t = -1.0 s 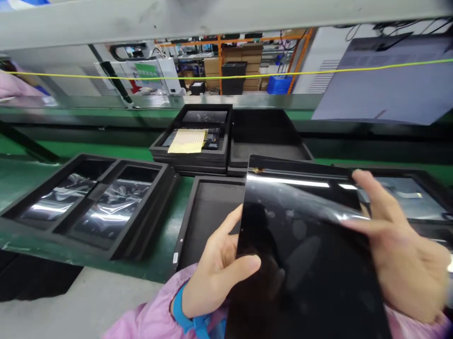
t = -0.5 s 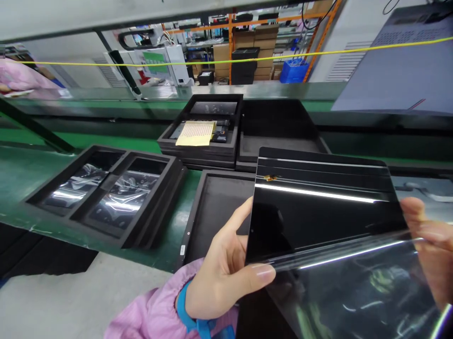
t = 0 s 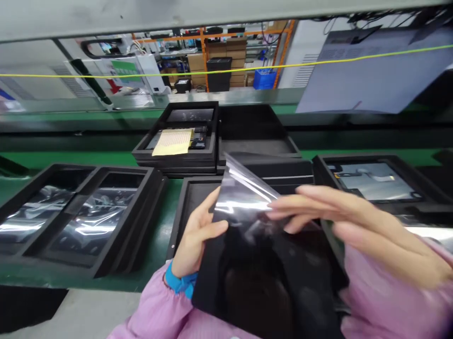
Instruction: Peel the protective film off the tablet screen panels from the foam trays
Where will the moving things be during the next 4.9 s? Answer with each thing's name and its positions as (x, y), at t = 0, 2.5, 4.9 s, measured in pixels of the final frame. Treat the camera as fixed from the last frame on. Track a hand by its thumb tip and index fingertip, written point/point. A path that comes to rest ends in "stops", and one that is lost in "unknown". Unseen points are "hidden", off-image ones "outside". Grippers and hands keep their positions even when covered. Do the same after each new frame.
tablet screen panel with clear film: (268, 250) (3, 112) (89, 216)
tablet screen panel with clear film: hidden (280, 234) (291, 233)
left hand: (232, 221)/(226, 185) (15, 182)/outside (226, 293)/(208, 199)
right hand: (325, 227)/(287, 206) (274, 192)/(270, 188) unknown

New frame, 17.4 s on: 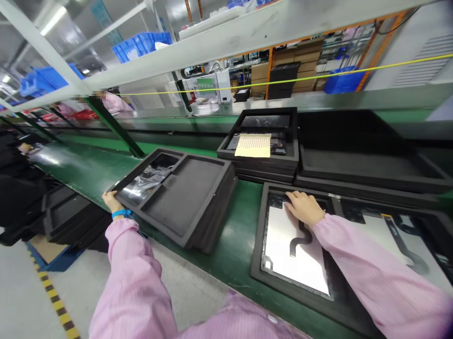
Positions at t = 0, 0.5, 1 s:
tablet screen panel with clear film: (297, 245) (297, 245) (309, 240)
right hand: (285, 200)/(284, 195) (277, 198)/(283, 194) (368, 305)/(359, 293)

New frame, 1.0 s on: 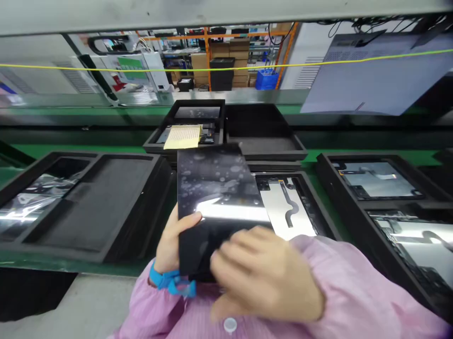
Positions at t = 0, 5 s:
tablet screen panel with clear film: (219, 212) (256, 207)
right hand: (221, 247)/(228, 241) (256, 156)/(268, 165)

